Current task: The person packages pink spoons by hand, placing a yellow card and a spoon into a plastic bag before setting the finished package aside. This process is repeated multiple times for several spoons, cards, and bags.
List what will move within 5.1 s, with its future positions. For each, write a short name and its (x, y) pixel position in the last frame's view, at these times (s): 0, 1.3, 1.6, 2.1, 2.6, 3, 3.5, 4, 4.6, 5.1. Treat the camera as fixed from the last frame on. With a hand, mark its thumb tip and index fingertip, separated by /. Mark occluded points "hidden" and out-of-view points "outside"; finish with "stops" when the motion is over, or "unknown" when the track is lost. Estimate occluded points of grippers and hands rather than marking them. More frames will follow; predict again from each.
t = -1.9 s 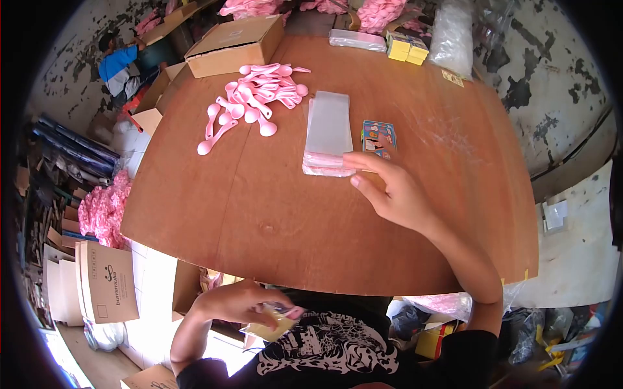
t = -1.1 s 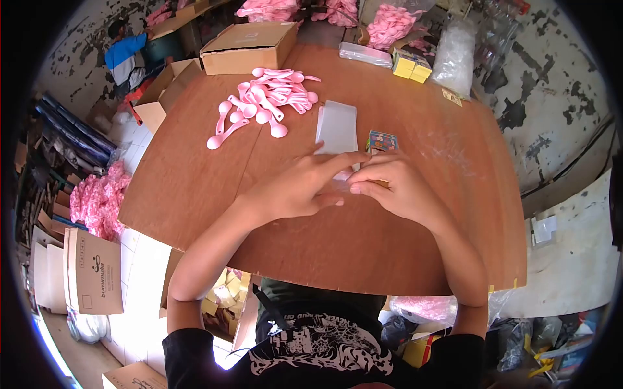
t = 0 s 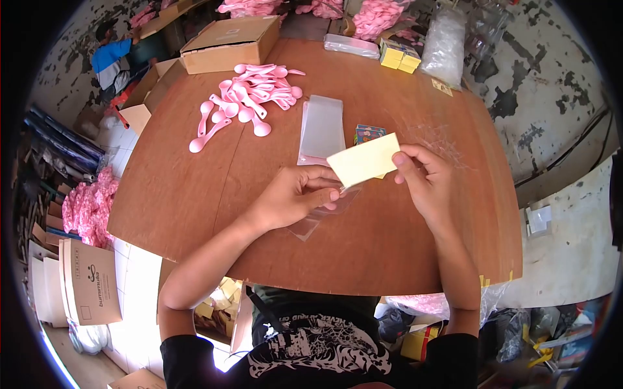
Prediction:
clear plastic bag: (319, 214) (337, 215) (332, 222) (323, 231) (311, 239) (317, 226) (321, 214) (322, 231) (317, 234) (316, 246)
yellow card with printed front: (364, 160) (337, 215) (329, 226) (315, 243) (305, 247) (310, 237) (313, 226) (317, 242) (306, 244) (305, 255)
pink plastic spoon: hidden hidden hidden hidden hidden (298, 90) (388, 150) (362, 191) (339, 212) (339, 226)
left hand: (337, 191)/(344, 180) (372, 183)/(378, 175) (368, 191)/(374, 178) (339, 233)/(352, 199) (330, 243)/(352, 208) (332, 230)/(347, 196) (330, 216)/(338, 181) (343, 194)/(354, 195) (340, 193)/(348, 182) (331, 215)/(337, 206)
right hand: (396, 152)/(394, 149) (374, 199)/(362, 191) (361, 215)/(351, 206) (343, 130)/(338, 125) (283, 96)/(284, 91) (310, 83)/(306, 84) (425, 138)/(427, 131) (384, 169)/(385, 162) (353, 187)/(360, 180) (357, 196)/(354, 192)

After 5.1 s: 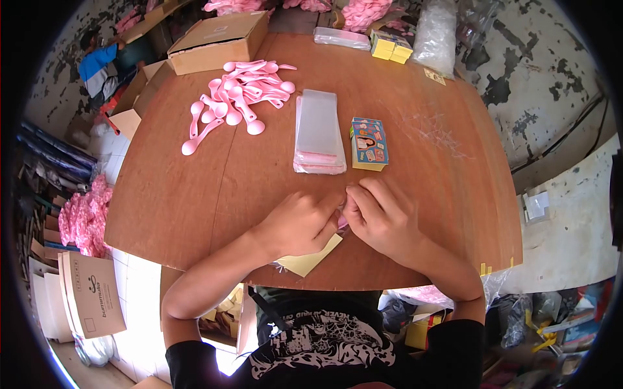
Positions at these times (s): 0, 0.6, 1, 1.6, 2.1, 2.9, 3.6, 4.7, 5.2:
clear plastic bag: (319, 245) (335, 215) (330, 209) (362, 156) (349, 212) (347, 212) (343, 215) (302, 320) hidden
yellow card with printed front: (309, 255) (330, 235) (326, 227) (336, 225) (344, 223) (346, 218) (342, 219) (301, 323) hidden
pink plastic spoon: (342, 223) (347, 200) (347, 190) (365, 149) (353, 199) (353, 191) (351, 190) (304, 313) hidden
left hand: (332, 212)/(338, 203) (322, 185)/(341, 164) (321, 173)/(333, 144) (326, 192)/(296, 116) (354, 225)/(356, 196) (333, 183)/(335, 179) (323, 182)/(334, 180) (302, 331)/(309, 309) (308, 343)/(320, 322)
right hand: (359, 192)/(356, 188) (451, 145)/(449, 142) (454, 133)/(452, 120) (390, 135)/(388, 130) (384, 157)/(373, 161) (368, 186)/(361, 180) (371, 194)/(360, 190) (359, 197)/(356, 194) (330, 149)/(328, 144)

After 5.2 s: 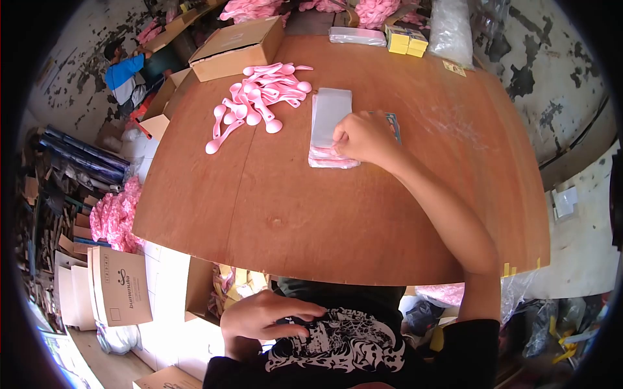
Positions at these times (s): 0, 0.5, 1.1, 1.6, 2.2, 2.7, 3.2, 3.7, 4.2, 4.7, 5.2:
clear plastic bag: (332, 123) (331, 122) (327, 152) (320, 164) (327, 172) (332, 186) (329, 185) (315, 207) (323, 199) (311, 188) (309, 188)
yellow card with printed front: (391, 126) (386, 128) (380, 129) (372, 123) (348, 161) (336, 189) (325, 198) (306, 222) (315, 215) (304, 209) (310, 200)
left hand: (307, 332)/(322, 311) (315, 162)/(323, 148) (327, 141)/(328, 130) (323, 152)/(326, 140) (341, 172)/(350, 152) (360, 154)/(369, 141) (345, 185)/(350, 164) (334, 216)/(346, 203) (341, 207)/(348, 192) (327, 199)/(332, 182) (333, 181)/(338, 167)
right hand: (342, 143)/(341, 138) (348, 122)/(343, 126) (387, 148)/(385, 139) (403, 112)/(402, 109) (371, 142)/(371, 136) (359, 187)/(348, 168) (361, 155)/(348, 153) (268, 109)/(269, 104) (283, 105)/(280, 105) (270, 109)/(274, 106) (329, 83)/(331, 88)

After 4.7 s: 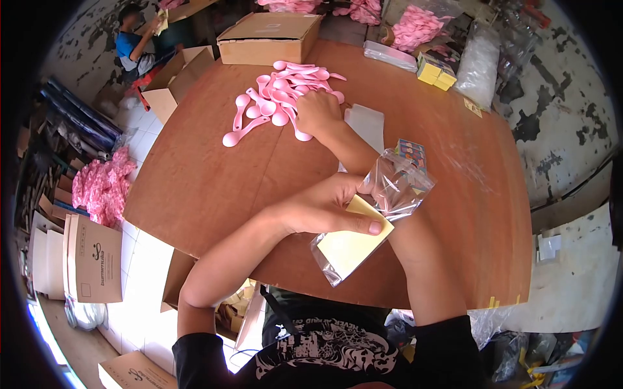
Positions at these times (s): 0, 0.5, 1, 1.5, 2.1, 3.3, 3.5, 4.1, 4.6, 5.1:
clear plastic bag: (370, 220) (356, 214) (352, 213) (369, 213) (422, 164) (375, 244) (387, 215) (387, 205) (390, 218) (385, 222)
yellow card with printed front: (354, 237) (351, 225) (347, 221) (361, 222) (411, 171) (364, 254) (380, 229) (381, 217) (387, 231) (383, 226)
pink plastic spoon: hidden (374, 87) (427, 155) (395, 175) (431, 172) (394, 238) (400, 214) (400, 204) (404, 209) (400, 202)
left hand: (379, 232)/(383, 214) (379, 212)/(381, 197) (374, 209)/(374, 188) (379, 178)/(382, 181) (371, 180)/(371, 148) (381, 217)/(396, 196) (375, 192)/(387, 174) (375, 187)/(385, 167) (381, 194)/(386, 170) (374, 192)/(378, 189)
right hand: (303, 113)/(307, 111) (383, 108)/(381, 112) (460, 139)/(449, 135) (408, 155)/(407, 143) (443, 151)/(438, 142) (416, 197)/(421, 194) (488, 171)/(484, 169) (444, 184)/(444, 169) (416, 200)/(410, 193) (410, 200)/(407, 195)

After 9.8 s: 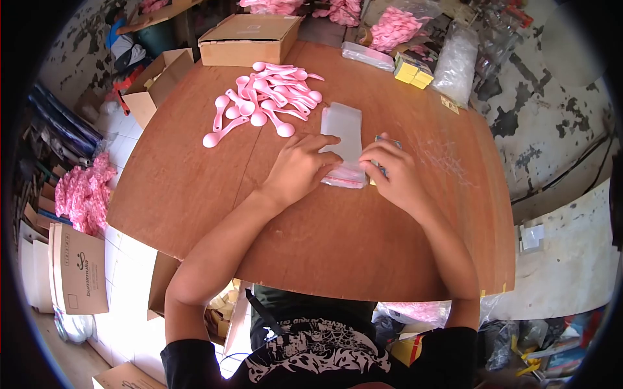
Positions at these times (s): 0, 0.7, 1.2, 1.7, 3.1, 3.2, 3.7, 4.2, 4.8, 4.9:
clear plastic bag: (343, 144) (342, 144) (354, 174) (366, 154) (368, 215) (368, 213) (339, 197) (333, 192) (347, 211) (348, 211)
yellow card with printed front: (393, 165) (393, 165) (415, 156) (413, 161) (330, 237) (328, 235) (324, 214) (338, 209) (353, 229) (352, 230)
pink plastic spoon: hidden hidden hidden hidden hidden hidden (388, 108) (396, 162) (375, 200) (375, 199)
left hand: (327, 163)/(338, 151) (336, 147)/(335, 140) (372, 179)/(381, 151) (397, 168)/(392, 124) (375, 229)/(385, 207) (374, 227)/(383, 205) (360, 194)/(362, 170) (362, 193)/(364, 167) (375, 172)/(381, 165) (374, 176)/(379, 167)
right hand: (363, 165)/(364, 163) (402, 179)/(401, 168) (442, 152)/(437, 146) (435, 151)/(431, 139) (307, 115)/(312, 112) (303, 114)/(308, 112) (419, 104)/(416, 103) (426, 145)/(425, 140) (384, 170)/(388, 163) (386, 168)/(391, 162)

